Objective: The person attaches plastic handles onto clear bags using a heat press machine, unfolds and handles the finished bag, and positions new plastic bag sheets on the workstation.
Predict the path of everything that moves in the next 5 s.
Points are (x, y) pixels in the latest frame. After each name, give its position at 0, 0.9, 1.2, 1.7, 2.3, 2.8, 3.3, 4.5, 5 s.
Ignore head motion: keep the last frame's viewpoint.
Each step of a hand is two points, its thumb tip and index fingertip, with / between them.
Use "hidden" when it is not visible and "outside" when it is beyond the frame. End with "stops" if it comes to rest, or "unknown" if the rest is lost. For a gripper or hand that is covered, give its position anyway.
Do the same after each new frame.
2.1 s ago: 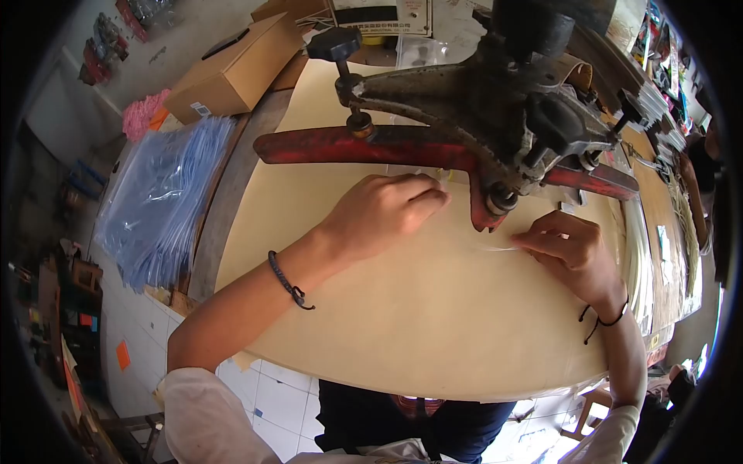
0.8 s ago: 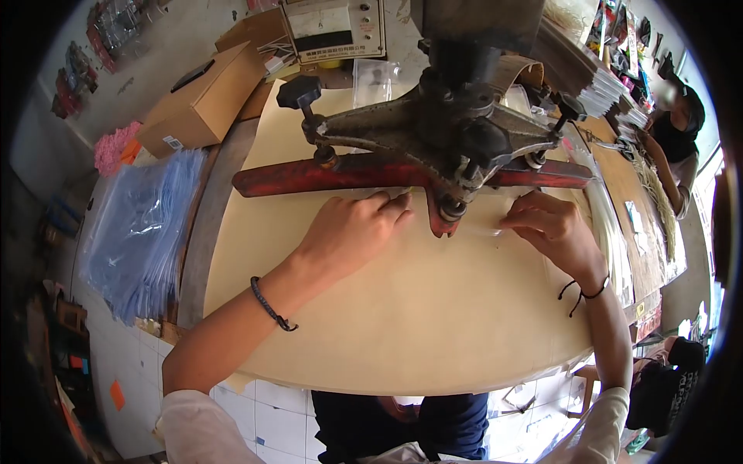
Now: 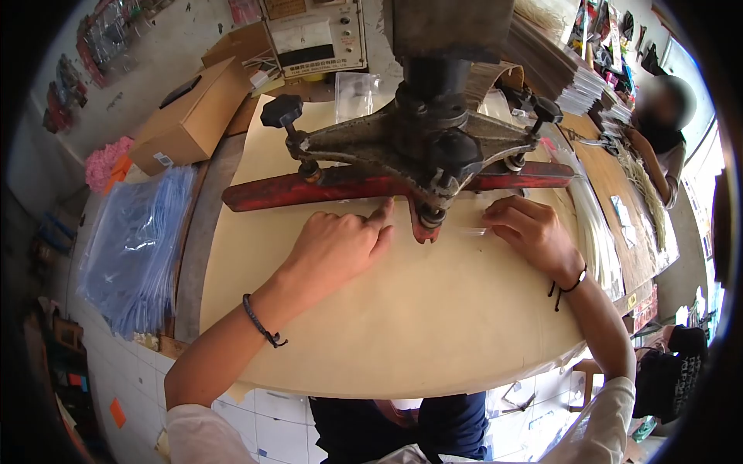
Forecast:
left hand: (379, 234)/(383, 201) (381, 231)/(383, 203) (381, 234)/(383, 202) (382, 246)/(382, 217) (421, 366)/(408, 344) (420, 362)/(406, 343) (419, 358)/(404, 343) (414, 347)/(397, 333) (416, 347)/(399, 333)
right hand: (494, 230)/(491, 222) (492, 223)/(489, 215) (492, 221)/(489, 215) (496, 225)/(494, 222) (491, 317)/(487, 323) (490, 316)/(488, 321) stops

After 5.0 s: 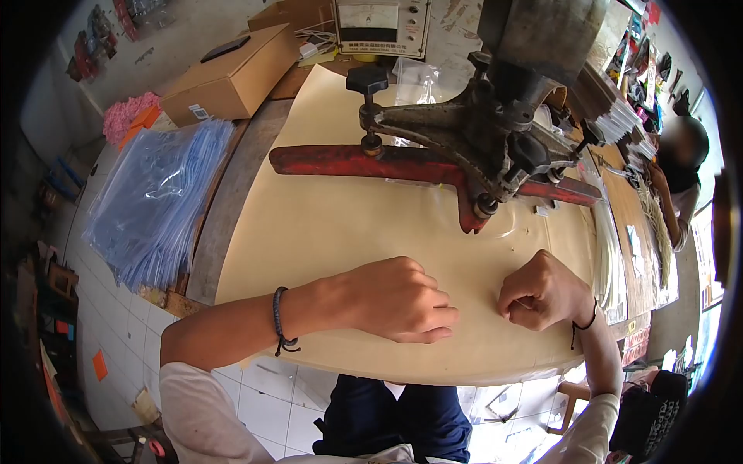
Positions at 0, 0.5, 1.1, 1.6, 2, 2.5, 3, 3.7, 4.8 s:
clear plastic bag: (416, 84) (416, 84) (416, 84) (416, 84) (416, 84) (416, 84) (416, 84) (416, 84) (441, 175)
left hand: (445, 331)/(430, 316) (445, 331)/(430, 315) (446, 331)/(431, 315) (447, 330)/(434, 315) (443, 312)/(431, 298) (430, 256)/(403, 247) (418, 222)/(423, 198) (415, 217)/(430, 179) (406, 197)/(430, 174)

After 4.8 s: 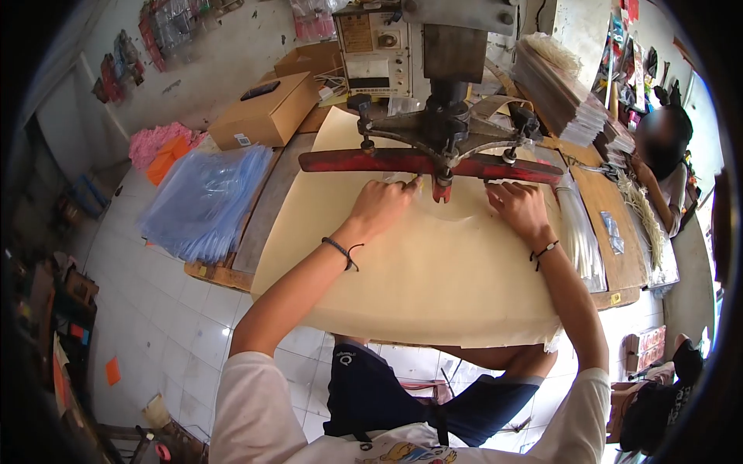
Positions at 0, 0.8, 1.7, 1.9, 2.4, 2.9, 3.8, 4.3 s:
clear plastic bag: (425, 180) (426, 183) (426, 180) (416, 184) (388, 200) (369, 256) (413, 284) (436, 327)
clear plastic handle strip: (457, 219) (457, 219) (462, 220) (457, 217) (460, 243) (512, 263) (453, 232) (468, 239)
left hand: (398, 194)/(414, 177) (403, 191)/(412, 180) (403, 191)/(406, 186) (397, 195)/(395, 192) (391, 240)/(391, 238) (445, 317)/(440, 286) (462, 349)/(454, 318) (420, 283)/(408, 272)
right hand: (493, 196)/(491, 187) (491, 198)/(489, 194) (491, 200)/(489, 194) (480, 200)/(479, 196) (473, 213)/(470, 207) (476, 224)/(470, 215) (466, 260)/(455, 232) (469, 228)/(463, 232)

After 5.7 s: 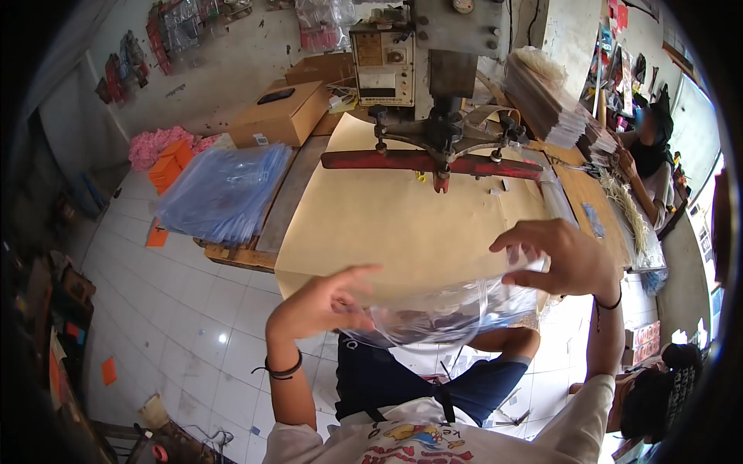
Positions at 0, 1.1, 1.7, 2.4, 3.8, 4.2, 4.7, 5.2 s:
clear plastic bag: (435, 304) (400, 178) (401, 217) (398, 218) (366, 272) (372, 267) (362, 265) (382, 205)
clear plastic handle strip: (430, 339) (403, 230) (402, 274) (389, 260) (382, 278) (385, 277) (379, 263) (388, 202)
left hand: (375, 325)/(380, 274) (269, 177)/(286, 159) (312, 192)/(293, 162) (293, 196)/(299, 194) (424, 407)/(419, 386) (396, 347)/(412, 335) (383, 334)/(380, 313) (357, 231)/(346, 219)
right hand: (507, 282)/(499, 249) (539, 163)/(530, 147) (520, 200)/(520, 140) (503, 203)/(501, 172) (461, 267)/(448, 247) (452, 256)/(457, 229) (434, 226)/(435, 220) (463, 191)/(456, 191)

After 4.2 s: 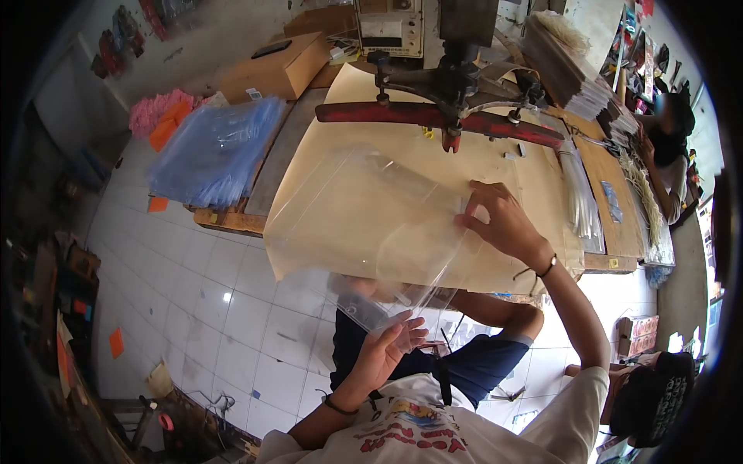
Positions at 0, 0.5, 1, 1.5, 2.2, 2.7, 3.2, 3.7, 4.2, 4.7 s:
clear plastic bag: (369, 234) (357, 233) (382, 164) (412, 150) (391, 151) (412, 144) (413, 144) (418, 140) (421, 133) (418, 132)
clear plastic handle strip: (383, 246) (376, 230) (389, 161) hidden hidden hidden hidden hidden hidden hidden
left hand: (392, 325)/(410, 311) (378, 310)/(376, 287) (351, 194)/(341, 179) (361, 151)/(358, 136) (342, 164)/(329, 149) (364, 158)/(343, 126) (352, 167)/(366, 147) (362, 156)/(369, 139) (373, 142)/(375, 132) (370, 137)/(372, 127)
right hand: (460, 226)/(467, 196) (441, 191)/(443, 184) (475, 153)/(467, 152) (483, 149)/(480, 147) (461, 147)/(460, 138) (487, 150)/(481, 149) (466, 165)/(466, 147) (479, 157)/(469, 142) (484, 156)/(478, 149) (480, 151)/(475, 143)

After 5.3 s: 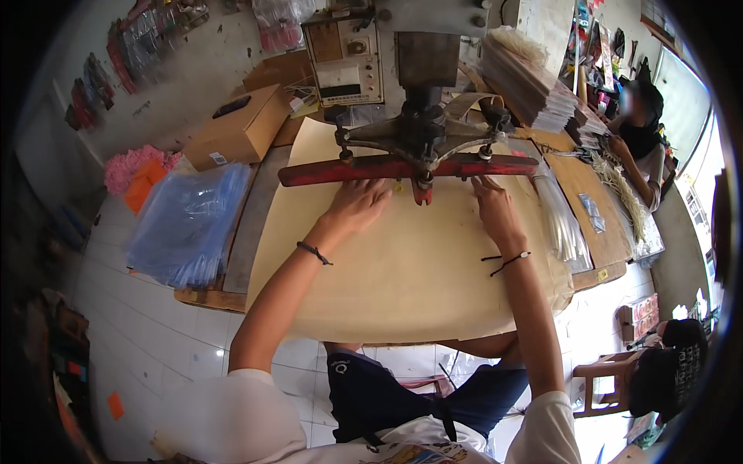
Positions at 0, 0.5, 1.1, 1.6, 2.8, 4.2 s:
left hand: (386, 201)/(381, 179) (388, 189)/(387, 184) (394, 189)/(389, 187) (379, 184)/(378, 182) (379, 187)/(382, 181) (366, 201)/(359, 203)
right hand: (481, 195)/(472, 180) (471, 208)/(478, 182) (476, 206)/(477, 183) (482, 206)/(485, 190) stops

